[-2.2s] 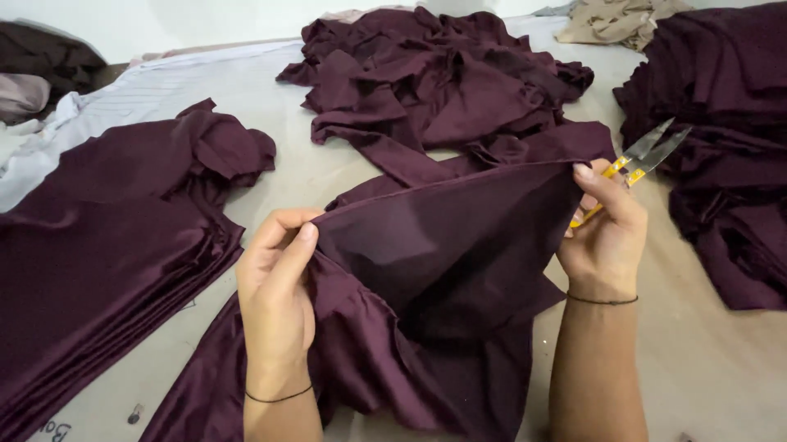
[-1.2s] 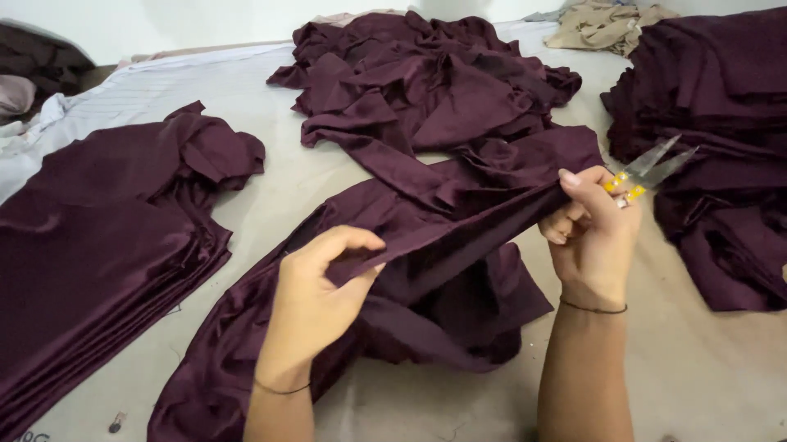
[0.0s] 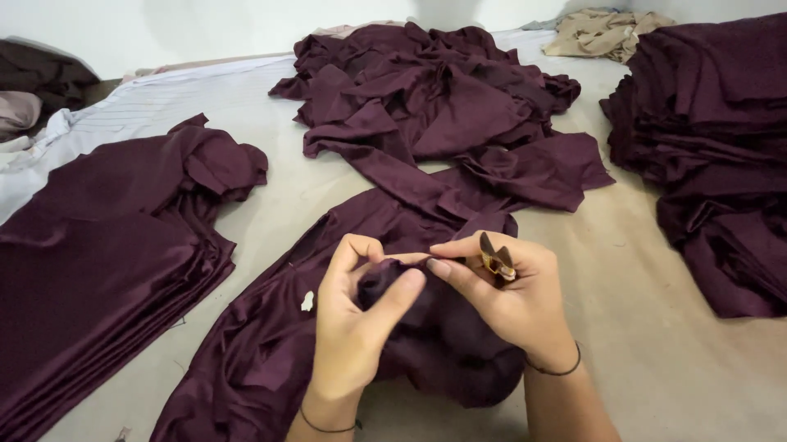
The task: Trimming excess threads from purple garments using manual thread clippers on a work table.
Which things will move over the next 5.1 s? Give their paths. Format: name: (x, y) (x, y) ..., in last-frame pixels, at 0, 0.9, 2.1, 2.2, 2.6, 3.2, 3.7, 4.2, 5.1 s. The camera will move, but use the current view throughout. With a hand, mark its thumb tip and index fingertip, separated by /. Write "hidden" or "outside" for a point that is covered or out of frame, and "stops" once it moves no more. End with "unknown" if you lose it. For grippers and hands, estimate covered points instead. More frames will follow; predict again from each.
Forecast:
yellow-handled thread clippers: (497, 262) (484, 250) (462, 258) (463, 260) (461, 260) (466, 261) (508, 253) (493, 237) (523, 251)
purple satin long-sleeved garment: (387, 289) (370, 300) (372, 301) (371, 301) (373, 299) (373, 299) (382, 295) (380, 294) (390, 295)
left hand: (417, 275)/(383, 276) (378, 265)/(339, 283) (378, 268)/(342, 293) (382, 269)/(346, 294) (381, 269)/(347, 292) (383, 268)/(347, 293) (388, 266)/(357, 288) (374, 259)/(340, 283) (394, 265)/(363, 286)
right hand: (434, 267)/(437, 255) (481, 261)/(476, 243) (451, 277)/(462, 237) (451, 280)/(463, 239) (450, 274)/(469, 241) (457, 270)/(472, 247) (460, 275)/(470, 238) (488, 247)/(472, 232) (493, 265)/(491, 265)

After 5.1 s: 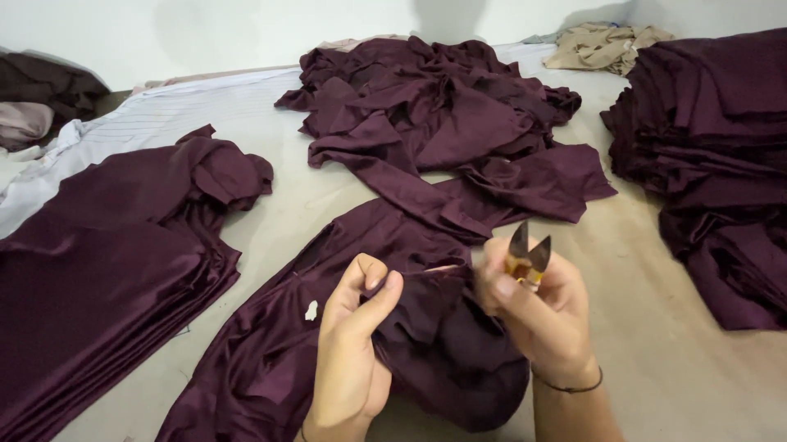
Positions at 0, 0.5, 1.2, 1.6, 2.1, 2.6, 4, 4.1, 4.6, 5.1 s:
yellow-handled thread clippers: (525, 264) (472, 262) (473, 264) (503, 266) (478, 274) (543, 216) (491, 259) (526, 235) (698, 214) (704, 212)
purple satin long-sleeved garment: (393, 307) (376, 309) (377, 308) (381, 308) (391, 308) (393, 282) (398, 301) (399, 296) (392, 285) (394, 289)
left hand: (397, 277)/(366, 298) (369, 272)/(338, 300) (379, 277)/(344, 306) (388, 277)/(358, 303) (401, 276)/(377, 299) (427, 321)/(404, 316) (401, 301)/(399, 289) (390, 303)/(393, 281) (358, 288)/(355, 276) (355, 278)/(359, 256)
right hand: (496, 278)/(494, 278) (459, 278)/(469, 251) (462, 273)/(465, 254) (466, 279)/(468, 207) (435, 286)/(438, 273) (514, 198)/(522, 228) (445, 265)/(456, 268) (481, 234)/(491, 240) (653, 185)/(652, 211) (651, 185)/(653, 225)

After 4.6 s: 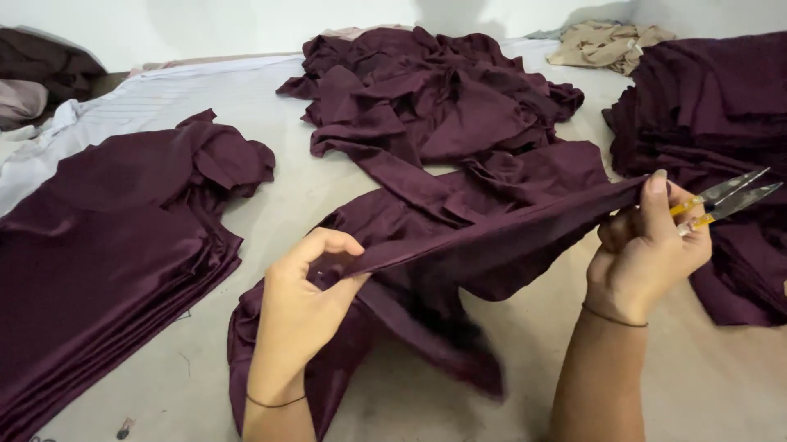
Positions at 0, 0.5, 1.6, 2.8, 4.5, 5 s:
yellow-handled thread clippers: (703, 207) (709, 206) (477, 272) (744, 210) (777, 219) (737, 207)
purple satin long-sleeved garment: (400, 270) (402, 274) (395, 286) (409, 269) (437, 277) (454, 232)
left hand: (366, 271)/(364, 259) (364, 261)/(369, 239) (383, 269)/(383, 275) (423, 301)/(430, 289) (185, 374)/(223, 376) (399, 108)/(377, 108)
right hand: (660, 178)/(657, 204) (658, 178)/(658, 217) (468, 281)/(477, 249) (689, 186)/(695, 214) (730, 192)/(739, 227) (674, 187)/(677, 220)

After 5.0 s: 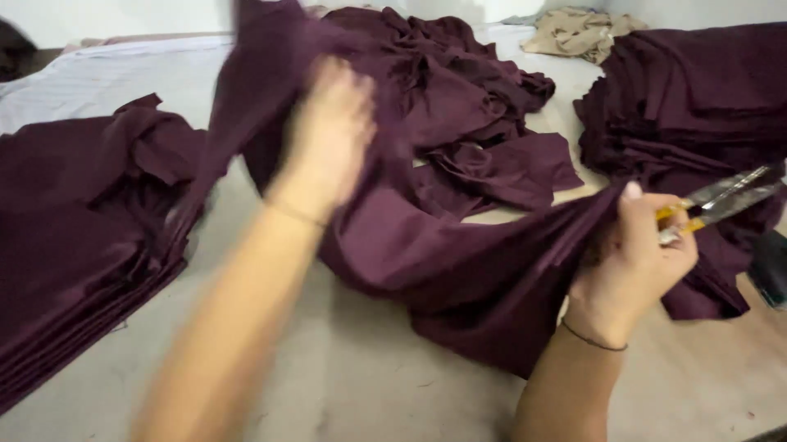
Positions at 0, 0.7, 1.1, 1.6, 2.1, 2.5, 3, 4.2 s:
yellow-handled thread clippers: (701, 210) (603, 222) (733, 232) (692, 219) (412, 268) (580, 220) hidden (604, 228)
purple satin long-sleeved garment: (412, 233) (426, 227) (433, 218) (404, 236) (382, 219) (401, 221) hidden (391, 260)
left hand: (350, 95)/(327, 95) (474, 329)/(469, 315) (297, 272)/(309, 265) (265, 288)/(283, 289) (344, 272)/(366, 285) (298, 248)/(297, 222) (252, 220)/(255, 219) (190, 265)/(182, 262)
right hand: (639, 187)/(641, 221) (553, 197)/(568, 229) (665, 199)/(679, 252) (639, 191)/(661, 236) (384, 290)/(377, 258) (523, 208)/(527, 224) unknown

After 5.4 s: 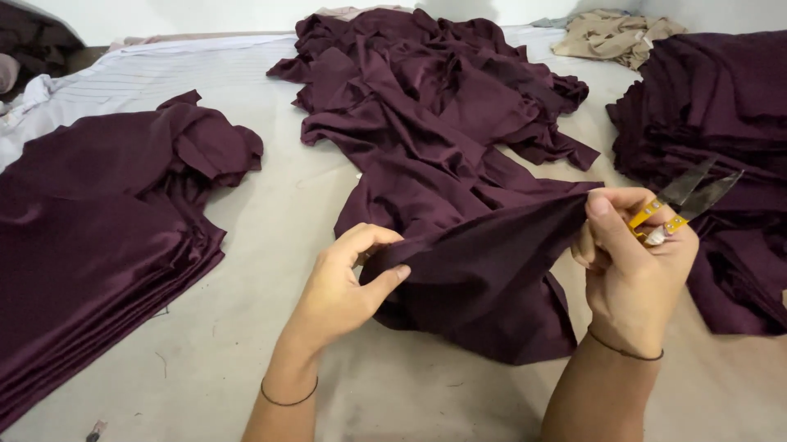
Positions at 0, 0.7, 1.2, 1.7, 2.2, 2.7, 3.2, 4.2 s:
yellow-handled thread clippers: (669, 211) (670, 208) (529, 314) (614, 336) (624, 351) stops
purple satin long-sleeved garment: (455, 252) (453, 254) (442, 265) (384, 336) (355, 376) (339, 427) outside outside
left hand: (403, 269)/(404, 248) (385, 255)/(382, 253) (383, 315)/(388, 342) outside (265, 289)/(259, 278) outside/(251, 424) outside/(323, 417) outside
right hand: (597, 199)/(596, 204) (597, 197)/(595, 201) (481, 320)/(478, 337) (596, 349)/(617, 343) outside (397, 397)/(405, 350) outside (655, 214)/(641, 205)

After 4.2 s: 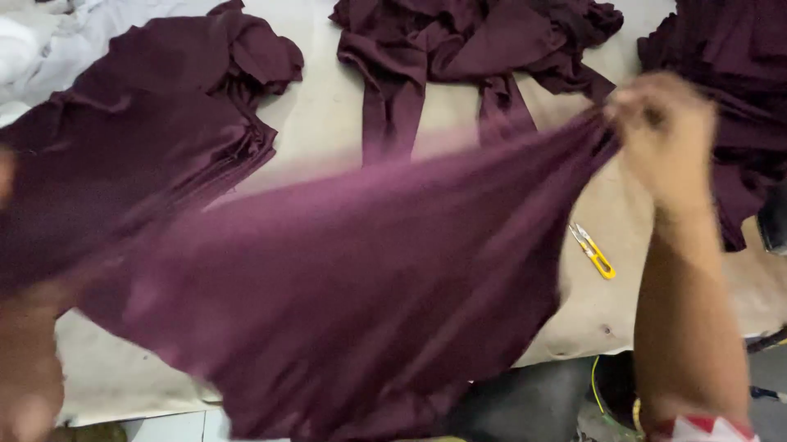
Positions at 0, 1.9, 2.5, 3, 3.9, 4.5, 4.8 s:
yellow-handled thread clippers: (594, 252) (594, 252) (594, 252) (590, 238) (492, 162) (463, 165) (463, 168)
purple satin long-sleeved garment: (381, 282) (399, 100) (390, 225) (398, 218) (405, 199) (412, 164) (410, 164)
left hand: (14, 186)/(2, 115) (164, 131)/(165, 59) (270, 362)/(268, 311) (410, 275)/(417, 249) (425, 166)/(426, 152) (401, 157)/(402, 137) (404, 157)/(403, 134)
right hand: (624, 127)/(615, 120) (658, 162)/(651, 171) (577, 290)/(605, 261) (580, 240)/(596, 238) (478, 165)/(481, 151) (449, 172)/(458, 150) (450, 173)/(465, 150)

